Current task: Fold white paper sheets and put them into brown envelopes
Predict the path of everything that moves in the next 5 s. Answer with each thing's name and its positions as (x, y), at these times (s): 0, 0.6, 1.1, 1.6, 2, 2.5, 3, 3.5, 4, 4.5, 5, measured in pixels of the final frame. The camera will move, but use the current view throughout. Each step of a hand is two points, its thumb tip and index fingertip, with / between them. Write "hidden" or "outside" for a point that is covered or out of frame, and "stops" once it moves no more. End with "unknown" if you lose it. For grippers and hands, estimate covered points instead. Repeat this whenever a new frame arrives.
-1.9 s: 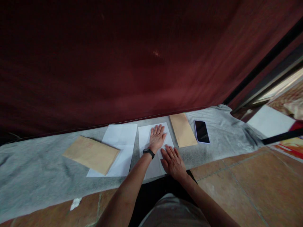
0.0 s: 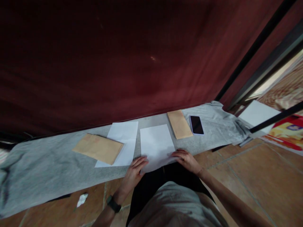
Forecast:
white paper sheet: (157, 147) (155, 143) stops
left hand: (141, 170)/(149, 164) (142, 154)/(143, 152) (141, 140)/(140, 144) (142, 139)/(141, 141) (143, 139)/(141, 140) (143, 139)/(141, 140) (154, 141)/(152, 134) (152, 142)/(152, 134) (150, 140)/(146, 134) (156, 144)/(154, 136) (155, 146)/(154, 138)
right hand: (176, 159)/(171, 157) (172, 148)/(170, 149) (168, 139)/(169, 140) (169, 138)/(170, 138) (168, 139)/(167, 134) (158, 144)/(161, 135) (158, 143)/(161, 135) (153, 139)/(155, 132) (159, 140)/(162, 131) (159, 136)/(159, 130) (163, 133)/(160, 132)

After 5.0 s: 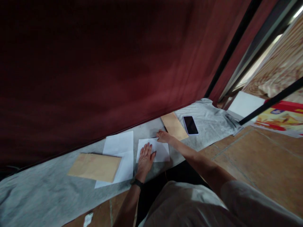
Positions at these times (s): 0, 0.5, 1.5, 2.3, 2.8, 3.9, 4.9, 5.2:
left hand: (154, 154)/(151, 146) (149, 152)/(148, 143) (154, 170)/(154, 158) (152, 170)/(157, 160) (152, 170)/(157, 160) (148, 155)/(146, 147) (155, 170)/(157, 161) (152, 164)/(154, 158)
right hand: (159, 139)/(156, 138) (161, 142)/(160, 143) (165, 147)/(166, 151) (149, 154)/(145, 151) (153, 146)/(150, 139) (167, 169)/(161, 159) (168, 164)/(162, 160) (169, 153)/(162, 151)

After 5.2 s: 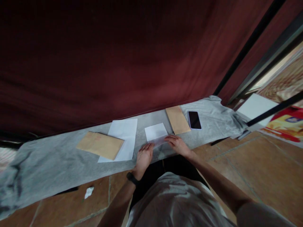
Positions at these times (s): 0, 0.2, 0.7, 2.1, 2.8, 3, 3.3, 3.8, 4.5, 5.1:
white paper sheet: (157, 134) (151, 131) (149, 140) (156, 141) stops
left hand: (151, 149)/(154, 144) (145, 140)/(147, 140) (148, 149)/(146, 149) unknown
right hand: (169, 142)/(163, 139) (170, 133)/(172, 122) (162, 144)/(160, 135) (155, 150)/(153, 142) (158, 154)/(154, 150) (159, 157)/(155, 151) (163, 156)/(158, 148) (158, 146)/(157, 140) (150, 147)/(148, 139) (156, 146)/(154, 138)

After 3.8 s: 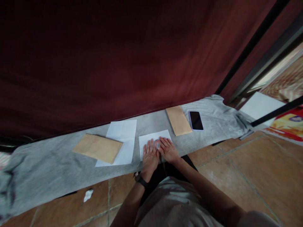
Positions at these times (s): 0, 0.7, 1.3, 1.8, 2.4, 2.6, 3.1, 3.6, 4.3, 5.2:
left hand: (157, 151)/(156, 142) (151, 154)/(147, 145) (154, 154)/(147, 144) (158, 149)/(157, 141) (152, 144)/(149, 136) (156, 155)/(155, 145) (154, 156)/(152, 146) (153, 156)/(152, 146) (150, 142)/(147, 134) (160, 155)/(160, 146)
right hand: (159, 149)/(157, 141) (150, 149)/(148, 141) (156, 148)/(154, 140) (159, 157)/(156, 151) (159, 158)/(155, 150) (158, 157)/(155, 150) (166, 153)/(166, 143) (160, 158)/(158, 148) (163, 157)/(160, 147) (171, 141)/(170, 139)

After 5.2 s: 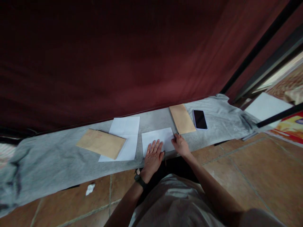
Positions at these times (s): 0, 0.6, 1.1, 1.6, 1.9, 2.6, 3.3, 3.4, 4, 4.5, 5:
left hand: (163, 153)/(163, 143) (162, 150)/(161, 140) (161, 150)/(161, 139) (161, 150)/(161, 139) (161, 150)/(161, 140) (161, 150)/(161, 140) (163, 150)/(160, 141) (163, 150)/(160, 141) (152, 145)/(149, 137) (155, 143)/(151, 134) (157, 142)/(155, 133)
right hand: (174, 139)/(173, 137) (166, 141)/(165, 135) (160, 146)/(158, 137) (160, 145)/(159, 137) (160, 145)/(159, 137) (161, 145)/(159, 139) (158, 143)/(154, 138) (158, 141)/(154, 136) (157, 137)/(155, 130) (161, 145)/(161, 136) (165, 142)/(165, 134)

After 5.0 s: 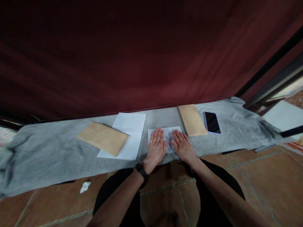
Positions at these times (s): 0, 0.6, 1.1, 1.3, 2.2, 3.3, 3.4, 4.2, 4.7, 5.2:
white paper sheet: (166, 140) (165, 140) (166, 140) (166, 139) (163, 136) (164, 136) (164, 136) (163, 137) (162, 136) (163, 134)
left hand: (163, 142)/(162, 132) (161, 140)/(155, 131) (161, 140)/(154, 131) (161, 140)/(155, 131) (169, 140)/(172, 134) (171, 151)/(171, 139) (172, 152)/(170, 139) (164, 155)/(168, 148) (162, 153)/(165, 147) (162, 149)/(164, 148)
right hand: (172, 143)/(172, 134) (175, 144)/(177, 134) (181, 143)/(183, 141) (179, 141)/(181, 142) (173, 150)/(164, 147) (175, 152)/(168, 149) (175, 147)/(168, 145) (171, 146)/(169, 135) (174, 144)/(169, 137) (178, 147)/(172, 144)

